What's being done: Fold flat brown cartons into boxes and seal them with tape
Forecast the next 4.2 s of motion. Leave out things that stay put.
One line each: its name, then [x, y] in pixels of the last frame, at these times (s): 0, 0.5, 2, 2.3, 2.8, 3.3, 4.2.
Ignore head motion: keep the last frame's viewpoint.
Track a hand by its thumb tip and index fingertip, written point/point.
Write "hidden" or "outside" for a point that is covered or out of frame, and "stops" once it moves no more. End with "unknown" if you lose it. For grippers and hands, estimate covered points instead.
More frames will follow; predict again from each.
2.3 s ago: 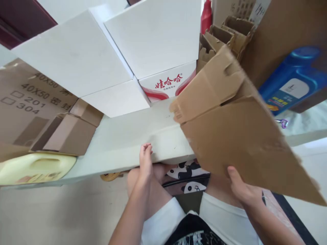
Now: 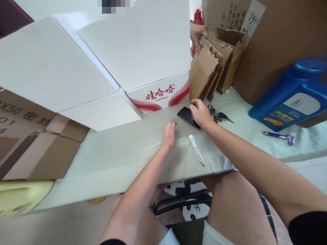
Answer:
small brown carton with clear tape: [42, 157] [42, 157] [42, 160] [62, 164] [118, 165] [138, 167] [146, 170]
left hand: [173, 124]/[178, 125] [137, 144]/[145, 142] [39, 168]/[32, 171] [49, 177]/[38, 185] [103, 184]/[94, 191] [128, 180]/[112, 189] [125, 173]/[125, 160]
right hand: [190, 106]/[190, 103] [140, 157]/[137, 150] [129, 176]/[128, 170] [129, 176]/[128, 171] [158, 165]/[158, 156] [163, 174]/[160, 167] [167, 162]/[158, 152]

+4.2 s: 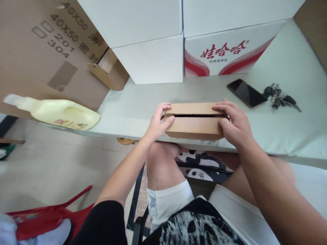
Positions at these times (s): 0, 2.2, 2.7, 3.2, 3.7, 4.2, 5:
small brown carton with clear tape: [195, 120] [213, 122] [213, 123] [213, 126] stops
white utility knife: [241, 125] [241, 125] [241, 125] [241, 125] [256, 118] [281, 110] [250, 118]
left hand: [176, 117]/[172, 109] [183, 116]/[184, 121] [206, 115]/[205, 108] [205, 121]/[207, 111] stops
right hand: [220, 120]/[213, 108] [238, 114]/[231, 114] [233, 114]/[229, 113] unknown

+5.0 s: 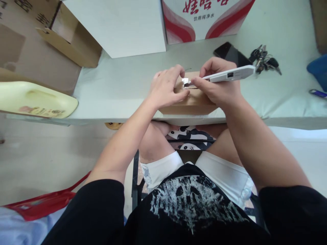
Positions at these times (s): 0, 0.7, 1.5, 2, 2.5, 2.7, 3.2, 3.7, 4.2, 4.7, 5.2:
white utility knife: [222, 77] [219, 76] [215, 78] [214, 79] [216, 78] [215, 78] [218, 76] [219, 77] [221, 77] [221, 75] [223, 75]
right hand: [189, 80]/[202, 80] [193, 76]/[202, 84] [191, 78]/[198, 85] [190, 81]/[198, 85] [193, 80]/[200, 84] [191, 80]/[199, 84] [192, 78]/[202, 83] [195, 76]/[206, 81] stops

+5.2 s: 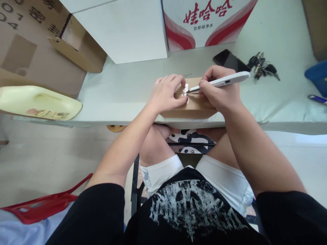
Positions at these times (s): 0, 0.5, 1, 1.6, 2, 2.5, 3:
white utility knife: [220, 82] [218, 83] [217, 84] [219, 83] [226, 79] [230, 81] [239, 110]
left hand: [184, 96]/[185, 87] [184, 96]/[185, 87] [184, 97]/[185, 87] [184, 97]/[185, 87] [185, 98]/[186, 89] [185, 99]/[178, 98] [174, 116]/[174, 102]
right hand: [196, 83]/[205, 87] [196, 85]/[203, 89] [194, 86]/[201, 89] [195, 85]/[203, 88] [203, 76]/[208, 83] [212, 72]/[214, 84] [230, 102]/[234, 104]

